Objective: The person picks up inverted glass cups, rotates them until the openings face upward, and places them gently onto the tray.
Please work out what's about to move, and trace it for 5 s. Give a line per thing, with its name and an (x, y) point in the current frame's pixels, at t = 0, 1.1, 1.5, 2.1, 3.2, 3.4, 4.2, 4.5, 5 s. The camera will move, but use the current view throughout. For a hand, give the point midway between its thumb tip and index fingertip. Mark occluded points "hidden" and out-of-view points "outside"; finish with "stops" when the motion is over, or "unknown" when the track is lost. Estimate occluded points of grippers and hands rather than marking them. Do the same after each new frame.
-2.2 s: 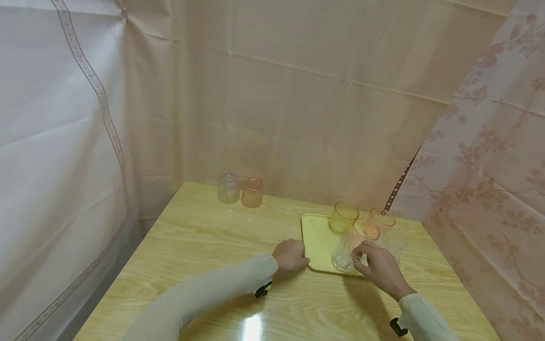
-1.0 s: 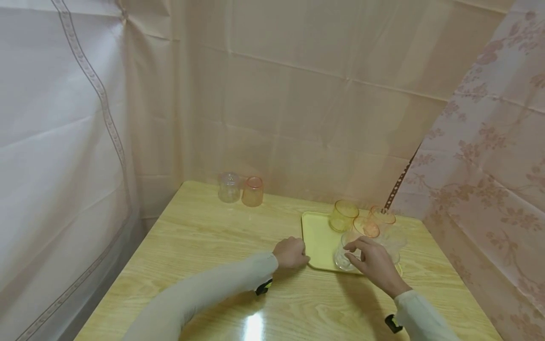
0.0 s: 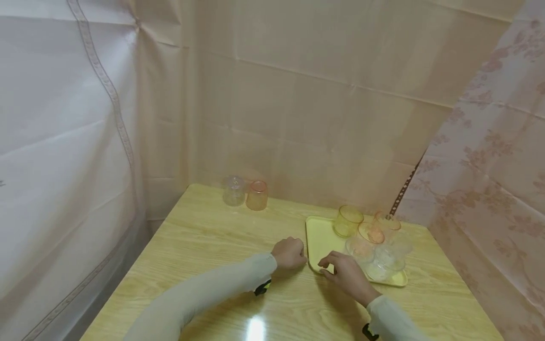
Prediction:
left hand: (301, 260) (285, 240) (265, 221) (245, 199) (243, 185) (240, 186) (242, 185) (240, 185) (235, 188)

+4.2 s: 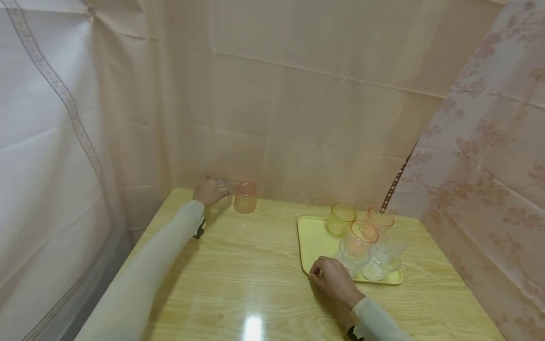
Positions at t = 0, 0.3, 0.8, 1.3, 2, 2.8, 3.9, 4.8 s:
clear glass cup: (221, 191) (221, 191) (216, 196) (215, 204) (226, 215) (245, 229) (266, 244) (283, 242)
left hand: (228, 188) (226, 188) (220, 192) (220, 198) (229, 210) (249, 222) (267, 237) (283, 231)
right hand: (311, 276) (311, 276) (312, 276) (312, 276) (312, 277) (312, 277) (309, 274) (292, 263)

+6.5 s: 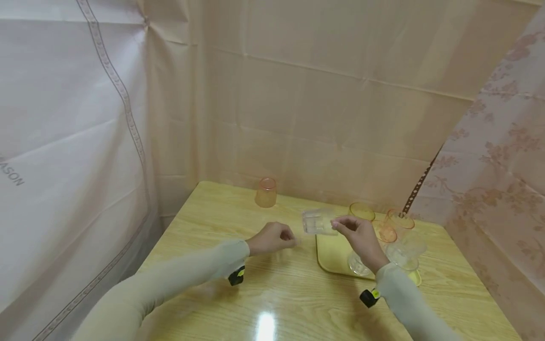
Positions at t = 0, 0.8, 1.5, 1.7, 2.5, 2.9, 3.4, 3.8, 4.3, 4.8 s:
clear glass cup: (319, 223) (333, 221) (340, 224) (341, 226) (344, 232) stops
left hand: (297, 243) (308, 258) (313, 261) stops
right hand: (333, 223) (342, 224) (348, 226) (348, 228) (349, 234) (349, 237) (349, 238) (347, 234) (339, 242) (328, 257)

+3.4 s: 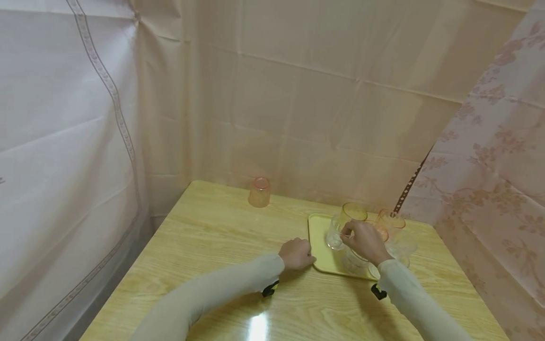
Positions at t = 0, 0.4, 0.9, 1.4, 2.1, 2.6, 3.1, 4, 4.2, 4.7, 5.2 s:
left hand: (310, 261) (310, 261) (311, 262) (310, 261) (309, 260) (302, 243) (285, 216) (268, 186) (270, 187) (269, 187) (264, 187)
right hand: (342, 237) (340, 234) (332, 242) (322, 257) (319, 268) stops

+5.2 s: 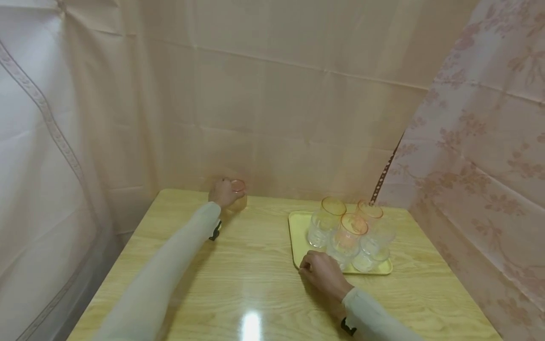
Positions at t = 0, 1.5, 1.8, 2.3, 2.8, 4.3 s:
pink glass cup: (238, 194) (244, 214) (246, 218) (251, 227) (257, 236) (274, 240)
left hand: (239, 190) (250, 206) (251, 213) (254, 220) (260, 228) (265, 245)
right hand: (302, 269) (301, 270) (301, 271) (302, 271) (300, 268) (291, 242)

